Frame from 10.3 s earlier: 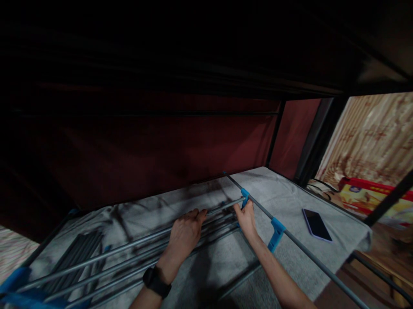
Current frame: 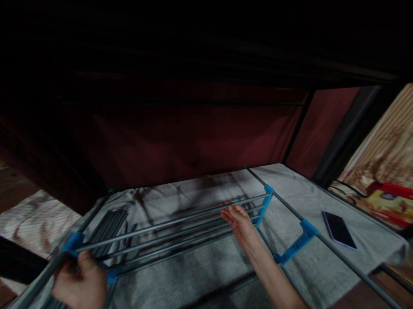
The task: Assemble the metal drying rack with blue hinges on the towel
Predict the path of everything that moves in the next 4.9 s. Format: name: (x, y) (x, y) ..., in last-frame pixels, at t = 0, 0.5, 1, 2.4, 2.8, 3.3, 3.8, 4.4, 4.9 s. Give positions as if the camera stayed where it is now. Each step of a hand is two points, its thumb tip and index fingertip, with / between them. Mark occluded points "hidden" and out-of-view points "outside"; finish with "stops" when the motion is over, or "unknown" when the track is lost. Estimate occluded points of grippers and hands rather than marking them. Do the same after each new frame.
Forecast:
metal drying rack with blue hinges: (201, 238) (202, 237) (200, 240) (195, 242) (197, 240) (199, 235) (194, 235) (190, 237) (195, 233)
right hand: (229, 207)/(231, 209) (229, 207)/(231, 208) (222, 209)/(222, 207) (263, 230)/(266, 226) (258, 226)/(262, 220) (257, 220)/(260, 216) (254, 226)/(257, 217) (199, 214)/(192, 209) (199, 211)/(191, 209)

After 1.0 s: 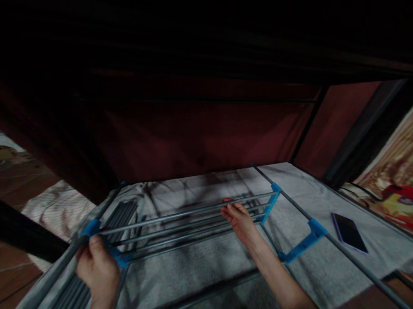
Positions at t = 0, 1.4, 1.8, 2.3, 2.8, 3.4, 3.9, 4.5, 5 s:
metal drying rack with blue hinges: (205, 233) (200, 235) (202, 234) (204, 229) (199, 229) (196, 230) (200, 226) (207, 225) (206, 225)
right hand: (227, 205)/(227, 203) (267, 227)/(271, 224) (262, 224)/(267, 218) (261, 218)/(265, 214) (258, 224)/(261, 215) (205, 208)/(198, 204) (205, 206)/(197, 203) (202, 207)/(198, 203) (201, 206)/(199, 204)

